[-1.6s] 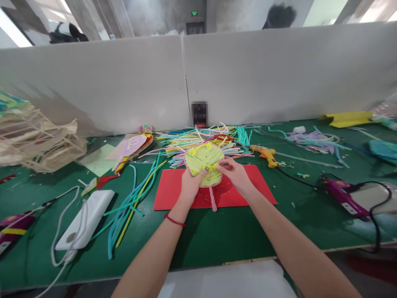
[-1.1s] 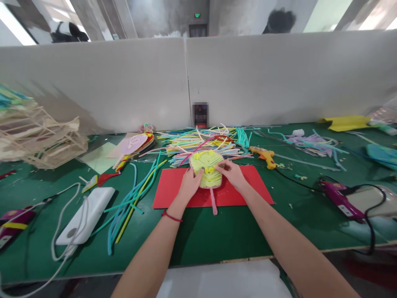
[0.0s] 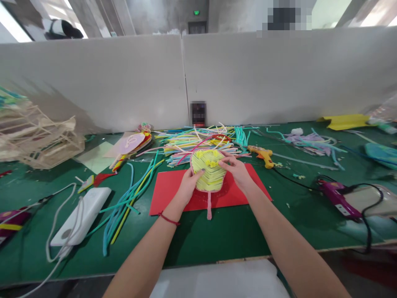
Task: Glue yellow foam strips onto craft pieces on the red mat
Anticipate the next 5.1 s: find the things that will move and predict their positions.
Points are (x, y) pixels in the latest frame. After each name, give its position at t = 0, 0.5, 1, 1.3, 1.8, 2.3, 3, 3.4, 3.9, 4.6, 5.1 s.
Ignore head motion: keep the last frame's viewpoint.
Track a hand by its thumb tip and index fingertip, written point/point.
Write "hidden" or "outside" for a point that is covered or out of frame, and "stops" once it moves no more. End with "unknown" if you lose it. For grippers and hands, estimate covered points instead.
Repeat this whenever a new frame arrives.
small yellow pipe-cleaner flower sprig: (211, 163) (209, 164) (208, 163) (208, 172) (208, 172) (210, 167) (207, 166) (209, 168) stops
left hand: (207, 170)/(205, 165) (204, 167)/(201, 163) (202, 166)/(200, 162) (200, 164)/(201, 161) (205, 168)/(203, 161) (213, 175)/(210, 165) (206, 170)/(208, 166) (210, 173)/(210, 167) stops
right hand: (219, 162)/(221, 164) (215, 164)/(219, 167) (217, 163)/(219, 165) (216, 168)/(219, 169) (214, 166)/(214, 166) (218, 162)/(218, 154) (217, 161)/(221, 158) (217, 162)/(220, 157) (213, 167)/(213, 158) (213, 166)/(215, 154) (218, 163)/(217, 161)

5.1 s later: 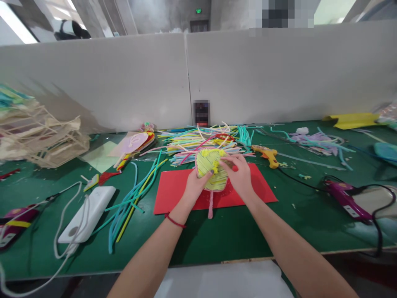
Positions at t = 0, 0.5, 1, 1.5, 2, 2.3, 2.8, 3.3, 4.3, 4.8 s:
yellow-green pipe-cleaner fan with pink handle: (212, 171) (211, 170) (212, 168) (212, 167) (210, 166) (210, 166) (209, 166) (208, 163) (209, 163) (211, 166)
small yellow pipe-cleaner flower sprig: (215, 166) (214, 170) (216, 163) (211, 168) (211, 166) (210, 166) (209, 166) (222, 156) (217, 165) (214, 169)
left hand: (215, 172)/(211, 166) (213, 170)/(211, 166) (211, 167)/(209, 163) (212, 168)/(209, 163) (208, 166)/(205, 161) (207, 166)/(205, 163) (208, 166)/(205, 162) (199, 161)/(199, 158) (211, 168)/(203, 159) (203, 164)/(202, 160)
right hand: (222, 162)/(220, 160) (217, 166)/(220, 164) (222, 160)/(226, 161) (217, 165)/(219, 166) (217, 165)/(221, 159) (215, 166)/(218, 165) (215, 167)/(217, 165) (228, 159)/(230, 158) (222, 161)/(223, 153) (218, 164)/(220, 159)

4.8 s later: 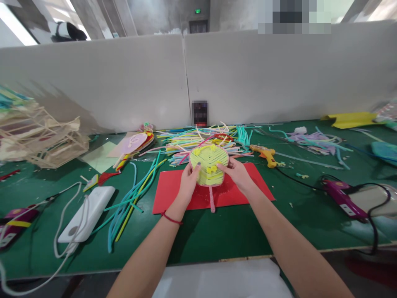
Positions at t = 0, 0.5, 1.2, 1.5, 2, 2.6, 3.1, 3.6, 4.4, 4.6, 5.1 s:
yellow-green pipe-cleaner fan with pink handle: (209, 166) (212, 176) stops
orange hot glue gun: (266, 154) (266, 154) (267, 153) (267, 152) (287, 131) (241, 155) (237, 158) (232, 162) (237, 155) (245, 152) (243, 151)
small yellow pipe-cleaner flower sprig: (212, 169) (214, 177) stops
left hand: (202, 164)/(200, 160) (196, 172)/(194, 166) (196, 171)/(197, 166) (196, 172)/(197, 166) (196, 172)/(197, 166) (189, 170)/(192, 166) (189, 173)/(194, 166) (188, 174)/(195, 165) (215, 166)/(217, 166) (215, 166)/(216, 166) (214, 174)/(217, 170)
right hand: (216, 164)/(218, 159) (218, 172)/(218, 159) (264, 153)/(270, 155) (267, 155)/(270, 158) (287, 140)/(284, 140) (239, 164)/(240, 165) (237, 167)/(236, 166) (235, 174)/(233, 168) (238, 169)/(239, 166) (244, 165)/(246, 164) (238, 164)/(244, 163)

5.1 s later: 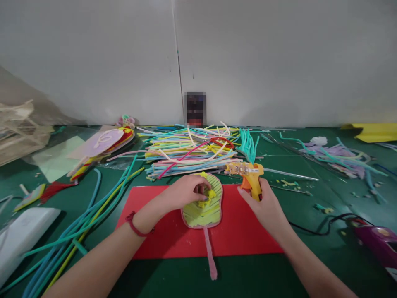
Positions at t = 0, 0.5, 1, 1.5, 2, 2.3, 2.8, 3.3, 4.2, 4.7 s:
small yellow pipe-cleaner flower sprig: (207, 199) (207, 199) (207, 199) (207, 199) (209, 198) (208, 195) (207, 194) (209, 194) (216, 191) (220, 191)
left hand: (205, 199)/(210, 191) (202, 190)/(207, 185) (179, 182)/(182, 177) (184, 176)/(187, 173) (206, 198)/(204, 199) (204, 197)/(203, 197) (205, 194)/(202, 194) (207, 194)/(206, 191) (211, 193)/(211, 194) (215, 195)/(211, 195)
right hand: (239, 188)/(247, 185) (238, 188)/(252, 185) (234, 188)/(246, 187) (235, 187)/(246, 188) (234, 190)/(248, 188) (236, 189)/(249, 186) (236, 188)/(248, 186) (238, 186)/(250, 188) (232, 193)/(229, 192) (229, 196)/(227, 196)

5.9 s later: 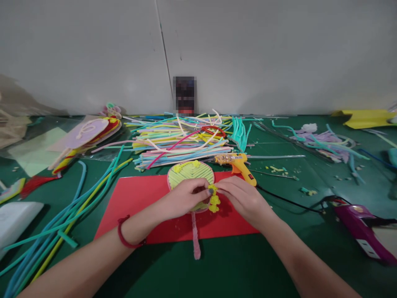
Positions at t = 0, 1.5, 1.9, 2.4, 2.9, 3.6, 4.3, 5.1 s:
small yellow pipe-cleaner flower sprig: (213, 199) (213, 183) (210, 186) (209, 187) (209, 187) (208, 185) (210, 189) (211, 193)
left hand: (212, 191)/(206, 199) (209, 188)/(213, 189) (207, 181)/(207, 190) (205, 182)/(205, 191) (205, 182)/(204, 192) (203, 179)/(203, 189) (208, 184)/(204, 193) (209, 191)/(206, 199)
right hand: (223, 193)/(212, 189) (217, 187)/(216, 182) (216, 189)/(213, 183) (216, 189)/(211, 185) (217, 191)/(209, 187) (220, 186)/(212, 182) (217, 187)/(213, 187) (214, 188)/(216, 194)

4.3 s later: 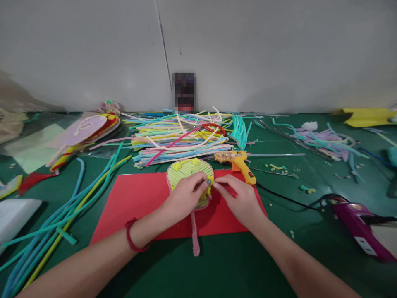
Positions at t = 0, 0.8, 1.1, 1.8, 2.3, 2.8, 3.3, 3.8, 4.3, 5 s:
small yellow pipe-cleaner flower sprig: (209, 186) (211, 190) (210, 188) (211, 187) (209, 188) (195, 181) (195, 183) (201, 179) (209, 188) (210, 189)
left hand: (207, 182)/(203, 191) (208, 189)/(205, 196) (208, 185)/(205, 193) (209, 185)/(207, 194) (207, 180)/(206, 188) (193, 174)/(194, 178) (195, 178)/(193, 178) (199, 181)/(198, 182) (207, 183)/(207, 188) (208, 185)/(204, 196)
right hand: (216, 185)/(213, 185) (214, 186)/(215, 191) (217, 179)/(217, 189) (214, 184)/(218, 196) (217, 179)/(218, 191) (245, 166)/(242, 168) (236, 166)/(242, 167) (233, 169)/(232, 172) (217, 185)/(216, 192) (214, 187)/(214, 191)

